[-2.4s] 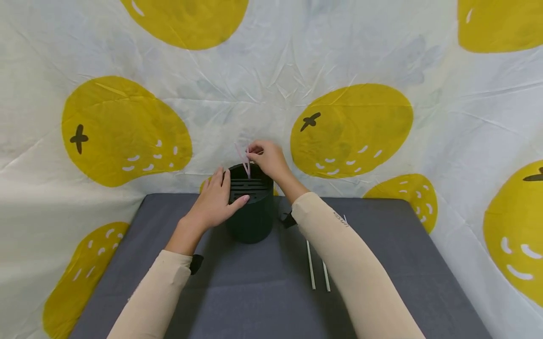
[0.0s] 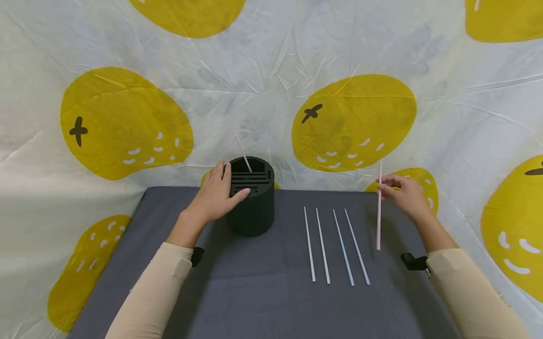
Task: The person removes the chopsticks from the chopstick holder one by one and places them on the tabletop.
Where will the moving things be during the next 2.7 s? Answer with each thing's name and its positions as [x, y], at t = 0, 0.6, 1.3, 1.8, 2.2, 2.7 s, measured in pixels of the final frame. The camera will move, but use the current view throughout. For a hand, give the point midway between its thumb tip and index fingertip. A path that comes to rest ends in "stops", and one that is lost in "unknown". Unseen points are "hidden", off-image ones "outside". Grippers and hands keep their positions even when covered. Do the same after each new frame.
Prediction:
pink chopstick: [379, 204] [381, 239] [379, 245] stops
right hand: [384, 184] [381, 215] [376, 226] [376, 226] [378, 223] [378, 201]

